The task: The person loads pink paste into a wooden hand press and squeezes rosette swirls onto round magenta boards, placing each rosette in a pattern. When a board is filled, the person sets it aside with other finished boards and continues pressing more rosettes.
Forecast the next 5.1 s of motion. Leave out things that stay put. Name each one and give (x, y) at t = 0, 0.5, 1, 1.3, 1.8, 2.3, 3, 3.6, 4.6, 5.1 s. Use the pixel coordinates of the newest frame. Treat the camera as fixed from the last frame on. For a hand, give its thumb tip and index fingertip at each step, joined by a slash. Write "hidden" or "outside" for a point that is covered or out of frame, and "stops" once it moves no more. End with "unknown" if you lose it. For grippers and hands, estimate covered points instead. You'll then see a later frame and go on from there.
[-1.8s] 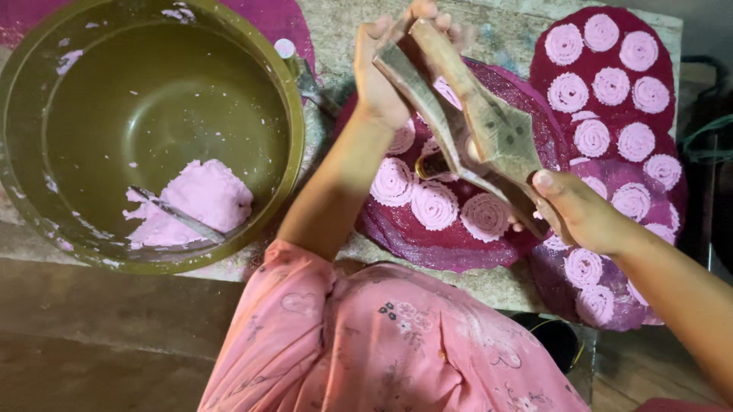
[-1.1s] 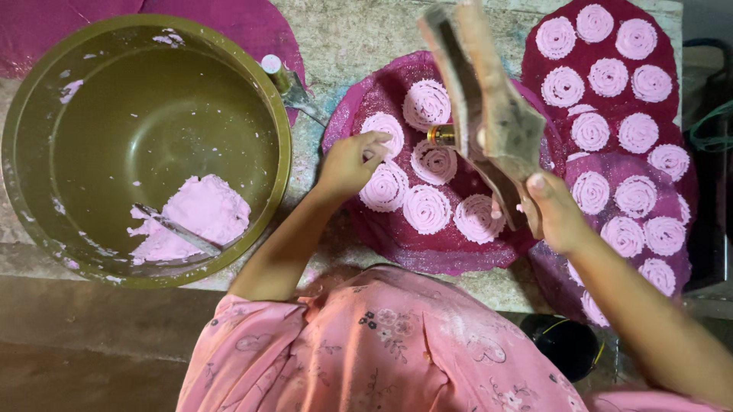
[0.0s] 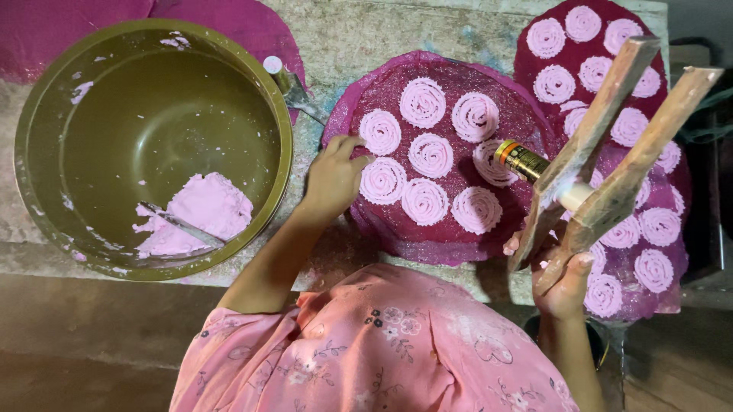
wooden hand press: (584, 189) (554, 184) (181, 209) (49, 173) hidden hidden hidden hidden hidden hidden
dark red mesh sheet with rosettes: (435, 157) (435, 157) (435, 157) (435, 157) (435, 157) (435, 157) (435, 157) (430, 158) (461, 165) (589, 235)
left hand: (358, 169)/(369, 159) (325, 174)/(333, 138) (156, 217)/(113, 169) (160, 217)/(128, 175) (148, 206)/(123, 171) (141, 184)/(120, 153) (341, 136)/(328, 110) (345, 135)/(334, 116) (382, 97)/(381, 96) (579, 158)/(575, 151)
right hand: (594, 263)/(546, 213) (546, 267)/(515, 221) (213, 265)/(213, 225) (148, 249)/(148, 196) (400, 250)/(402, 241) (529, 257)/(532, 242) (534, 194)/(546, 177) (510, 171)/(522, 162) (575, 198)/(576, 199) (653, 319)/(656, 316)

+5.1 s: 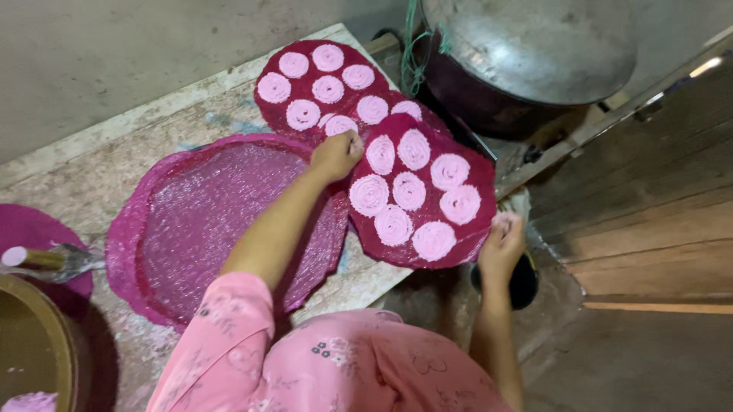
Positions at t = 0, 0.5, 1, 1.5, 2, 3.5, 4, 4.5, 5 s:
wooden hand press: hidden hidden outside outside outside (252, 232) (236, 231) (246, 226) (272, 236)
left hand: (367, 145)/(363, 141) (246, 167)/(239, 153) outside outside outside (92, 259)/(136, 240) (60, 261)/(110, 238) (83, 248)/(131, 228) (113, 256)/(157, 241)
right hand: (499, 214)/(499, 211) (505, 227)/(519, 217) (236, 263)/(224, 251) (170, 310)/(162, 302) (280, 232)/(282, 222) (301, 219)/(341, 239) (289, 216)/(329, 234) (293, 210)/(335, 228) (318, 217)/(355, 241)

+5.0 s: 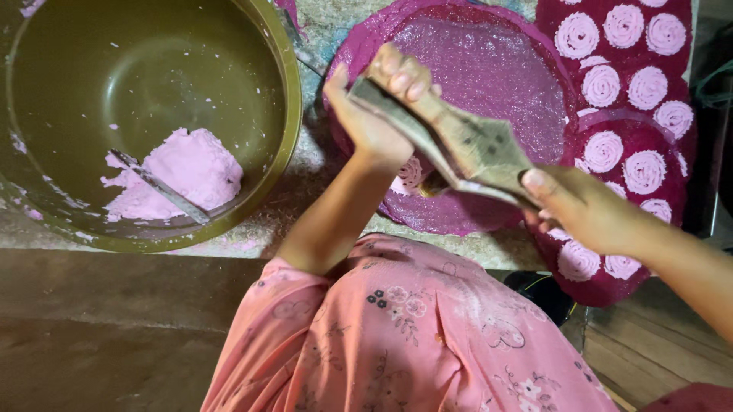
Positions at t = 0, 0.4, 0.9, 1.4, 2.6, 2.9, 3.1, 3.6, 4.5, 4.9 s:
wooden hand press: (470, 151) (422, 120) (500, 142) (489, 128) (601, 158) (605, 162) (608, 164) (563, 147) (424, 116) (428, 115)
round tray stacked with magenta mesh sheets: (458, 109) (458, 109) (458, 109) (458, 109) (458, 109) (458, 109) (458, 109) (443, 116) (458, 114) (458, 114)
left hand: (337, 60)/(383, 77) (291, 17)/(340, 39) (391, 32)/(431, 58) (432, 142)/(451, 121) (377, 139)/(393, 138) (379, 140)/(392, 138) (381, 143)/(397, 135) (360, 112)/(351, 85) (303, 30)/(349, 56) (295, 23)/(341, 55)
right hand: (530, 170)/(526, 211) (480, 145)/(474, 172) (555, 173)/(550, 209) (541, 171)/(527, 194) (617, 237)/(548, 209) (622, 239)/(554, 210) (625, 239)/(554, 210) (598, 206)/(526, 201) (473, 131)/(481, 159) (481, 129)/(484, 157)

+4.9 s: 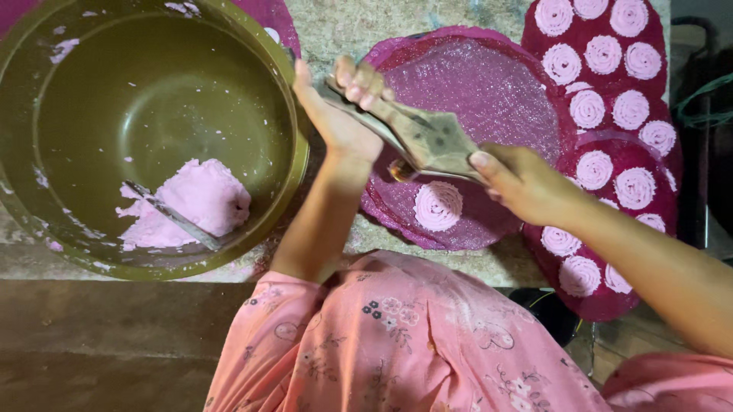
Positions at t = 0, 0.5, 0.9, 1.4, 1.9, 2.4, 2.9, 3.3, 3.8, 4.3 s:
wooden hand press: (426, 140) (435, 142) (453, 120) (474, 87) (345, 224) (173, 346) (197, 190) (196, 170) (200, 178) (90, 161)
small pink paste rosette: hidden (398, 168) (398, 168) (398, 168) (398, 168) (398, 168) (406, 163) (410, 159) (236, 180) hidden
left hand: (300, 60)/(343, 87) (310, 59)/(350, 85) (347, 40)/(395, 52) (395, 120)/(395, 87) (381, 195)/(390, 182) (174, 347)/(197, 335) (167, 226)/(214, 208) (201, 197)/(202, 181) (214, 202)/(208, 178) (126, 172)/(109, 159)
right hand: (478, 152)/(481, 178) (486, 155)/(487, 180) (503, 144)/(507, 164) (509, 120)/(503, 145) (451, 263)/(475, 185) (272, 346)/(300, 309) (293, 157)/(286, 137) (398, 161)/(421, 135) (278, 195)/(242, 179) (222, 181)/(214, 172)

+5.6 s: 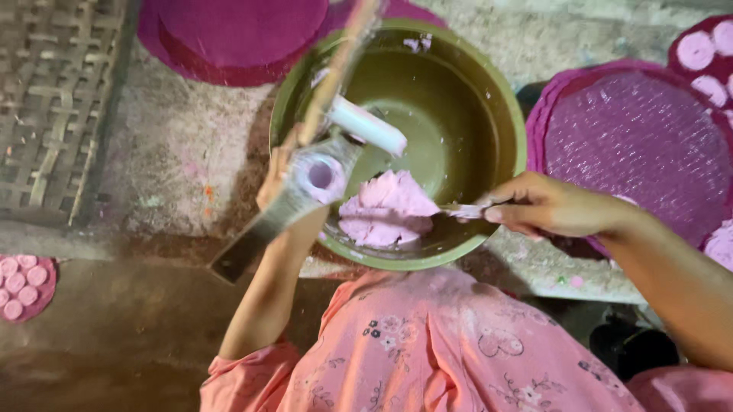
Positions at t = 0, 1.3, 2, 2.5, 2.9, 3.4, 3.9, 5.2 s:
wooden hand press: (315, 160) (364, 109) (362, 144) (357, 149) (354, 144) (329, 120) (294, 78) (618, 167)
metal knife: (472, 212) (436, 156) (442, 144) (456, 164) (468, 160) (459, 152) (399, 189) (361, 204)
left hand: (347, 176)/(341, 156) (373, 128)/(364, 103) (378, 149)/(374, 126) (374, 164)/(375, 142) (376, 165)/(381, 133) (359, 137)/(358, 119) (315, 99)/(307, 83) (642, 220)/(633, 174)
right hand: (487, 216)/(480, 224) (440, 176)/(432, 146) (448, 152)/(456, 149) (499, 186)/(481, 174) (499, 190)/(481, 168) (468, 172)/(467, 155) (410, 207)/(397, 189) (726, 233)/(628, 199)

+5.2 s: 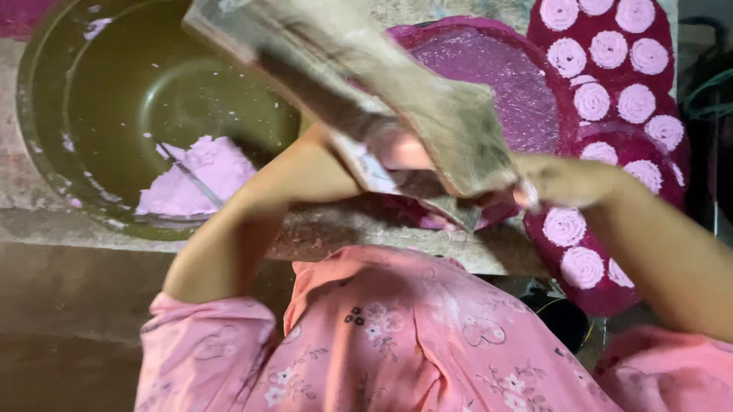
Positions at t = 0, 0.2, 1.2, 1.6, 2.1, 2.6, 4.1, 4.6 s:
wooden hand press: (412, 132) (501, 142) (481, 138) (455, 121) (463, 100) (461, 105) (428, 102) (485, 131)
left hand: (407, 186)/(416, 138) (408, 153)/(421, 78) (368, 67)/(408, 21) (342, 39)/(367, 29) (347, 11)/(379, 14) (342, 12)/(377, 13) (317, 2)/(350, 5) (390, 29)/(423, 37)
right hand: (508, 200)/(457, 167) (586, 213)/(509, 182) (564, 176)/(513, 195) (530, 145)/(491, 181) (536, 137)/(515, 183) (527, 140)/(515, 186) (485, 142)/(483, 182) (545, 175)/(527, 212)

